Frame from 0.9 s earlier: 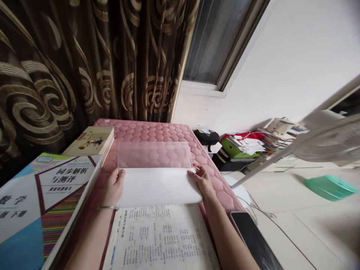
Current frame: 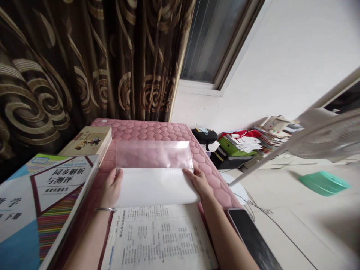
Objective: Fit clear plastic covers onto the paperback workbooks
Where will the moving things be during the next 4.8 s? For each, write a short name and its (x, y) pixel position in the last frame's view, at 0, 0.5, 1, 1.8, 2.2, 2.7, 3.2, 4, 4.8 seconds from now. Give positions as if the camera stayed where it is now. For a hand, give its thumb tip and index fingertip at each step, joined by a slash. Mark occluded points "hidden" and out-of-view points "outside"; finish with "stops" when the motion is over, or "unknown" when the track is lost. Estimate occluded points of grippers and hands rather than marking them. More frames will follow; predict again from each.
clear plastic book cover: (154, 157) (153, 156) (153, 157) (153, 157) (153, 158) (153, 164) (155, 158) (155, 162) (153, 164)
left hand: (124, 169)/(122, 176) (124, 170)/(122, 176) (123, 170)/(123, 174) (122, 171)/(123, 175) (123, 171)/(124, 173) (121, 173)/(122, 168) stops
right hand: (185, 170)/(185, 170) (189, 168)/(188, 171) (190, 168)/(191, 171) (190, 168)/(194, 174) (191, 168)/(193, 173) (188, 170)/(189, 169) (189, 168)/(191, 170) (190, 168)/(192, 173) (188, 169)/(190, 176)

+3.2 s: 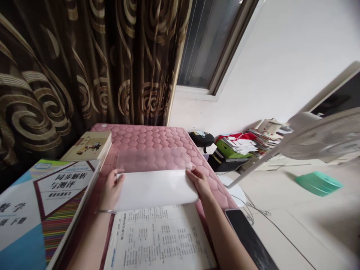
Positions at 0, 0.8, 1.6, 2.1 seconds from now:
clear plastic book cover: (154, 162) (155, 165) (153, 168) (155, 170)
left hand: (125, 176)/(123, 173) (126, 175)/(124, 173) (126, 176)/(124, 174) (124, 178)/(122, 181)

